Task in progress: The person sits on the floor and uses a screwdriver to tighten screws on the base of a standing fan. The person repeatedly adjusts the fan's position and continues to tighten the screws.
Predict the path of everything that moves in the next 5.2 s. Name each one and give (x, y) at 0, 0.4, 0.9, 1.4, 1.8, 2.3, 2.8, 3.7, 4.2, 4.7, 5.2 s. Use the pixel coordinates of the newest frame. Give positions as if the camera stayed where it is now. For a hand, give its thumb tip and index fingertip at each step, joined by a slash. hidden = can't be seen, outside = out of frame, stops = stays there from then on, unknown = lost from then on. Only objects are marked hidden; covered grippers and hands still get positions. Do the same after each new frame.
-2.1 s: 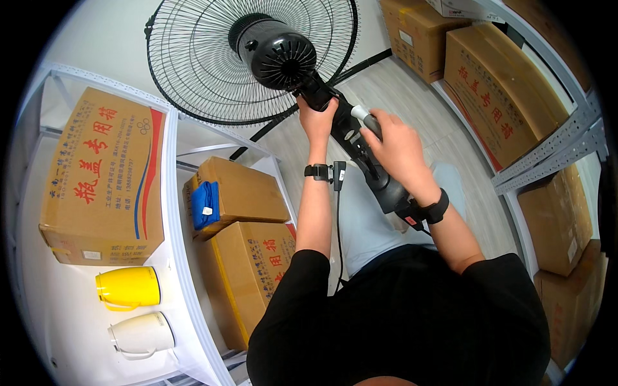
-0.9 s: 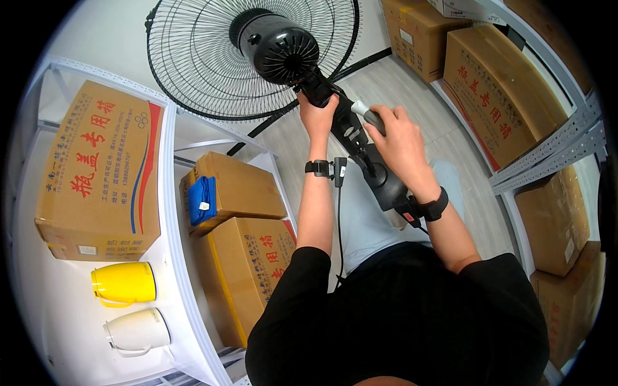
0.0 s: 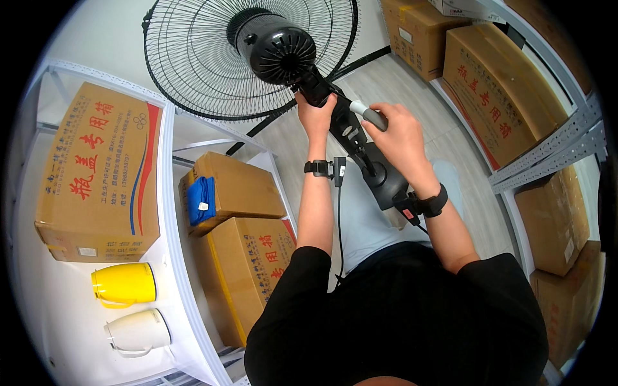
grey and white screwdriver: (364, 111) (387, 130) (380, 137) (377, 134) (375, 134) (376, 132) (375, 133) (365, 154) (360, 150) stops
right hand: (368, 122)/(375, 107) (394, 145)/(401, 133) (383, 148)/(389, 136) (382, 145)/(385, 134) (380, 145)/(384, 133) (379, 140)/(385, 131) (377, 135)/(380, 135) (370, 162)/(374, 151) (364, 162)/(369, 149) (359, 157)/(363, 151) (363, 155)/(363, 157)

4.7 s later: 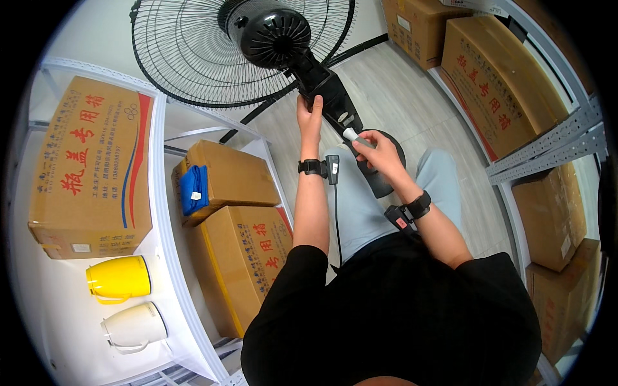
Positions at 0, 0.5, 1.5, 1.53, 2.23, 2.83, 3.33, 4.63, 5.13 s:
grey and white screwdriver: (353, 137) (355, 141) (352, 139) (351, 138) (353, 138) (354, 139) (372, 153) (364, 153) (364, 150)
black standing fan: (322, 84) (322, 84) (322, 84) (322, 85) (321, 85) (321, 85) (321, 87) (337, 83) (335, 83)
left hand: (319, 95)/(312, 86) (318, 95)/(312, 86) (318, 95)/(313, 88) (319, 95)/(313, 88) (318, 96)/(310, 89) (318, 95)/(312, 87) (334, 127)/(322, 116) (349, 128)/(336, 121) (349, 127)/(333, 119)
right hand: (355, 144)/(359, 138) (359, 142)/(359, 144) (356, 144)/(358, 140) (356, 142)/(355, 143) (355, 146)/(361, 135) (355, 149)/(360, 137) (376, 163)/(379, 153) (371, 150)/(365, 155) (365, 153)/(369, 153)

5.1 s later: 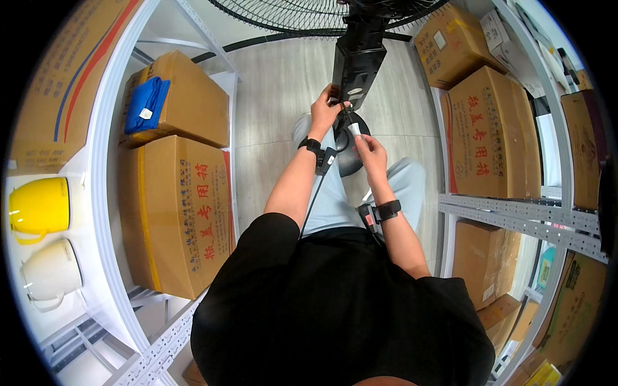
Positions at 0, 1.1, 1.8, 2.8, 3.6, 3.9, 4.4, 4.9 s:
grey and white screwdriver: (355, 132) (379, 130) (376, 128) stops
right hand: (357, 136)/(358, 137) (377, 139)/(387, 134) (379, 131)/(377, 131) (382, 126)/(371, 130) (389, 126)/(379, 131) (379, 132)/(389, 123) (386, 128)/(379, 130) (383, 126)/(375, 129)

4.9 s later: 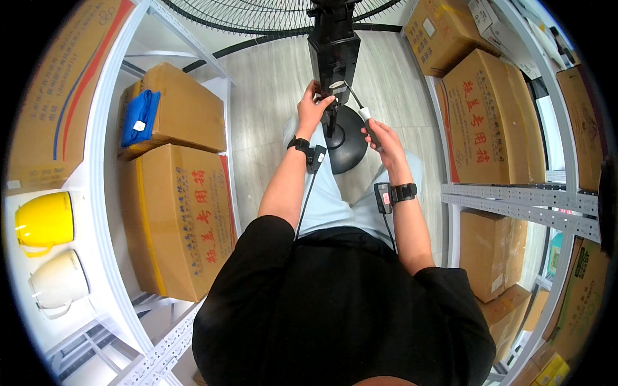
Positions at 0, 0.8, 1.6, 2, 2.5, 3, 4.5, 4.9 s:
grey and white screwdriver: (367, 118) (348, 146) (339, 138) (337, 138) (337, 138) (338, 137) (362, 139) (365, 135)
left hand: (333, 97)/(317, 81) (321, 106)/(327, 98) (321, 104)/(324, 98) (328, 116)/(327, 103) (327, 116)/(327, 102) (326, 115)/(329, 104) (354, 111)/(356, 112) (352, 110)/(355, 109)
right hand: (371, 120)/(365, 123) (348, 153)/(350, 149) (336, 147)/(342, 140) (340, 146)/(340, 140) (336, 148)/(344, 139) (337, 146)/(346, 137) (359, 148)/(364, 141) (364, 145)/(371, 137)

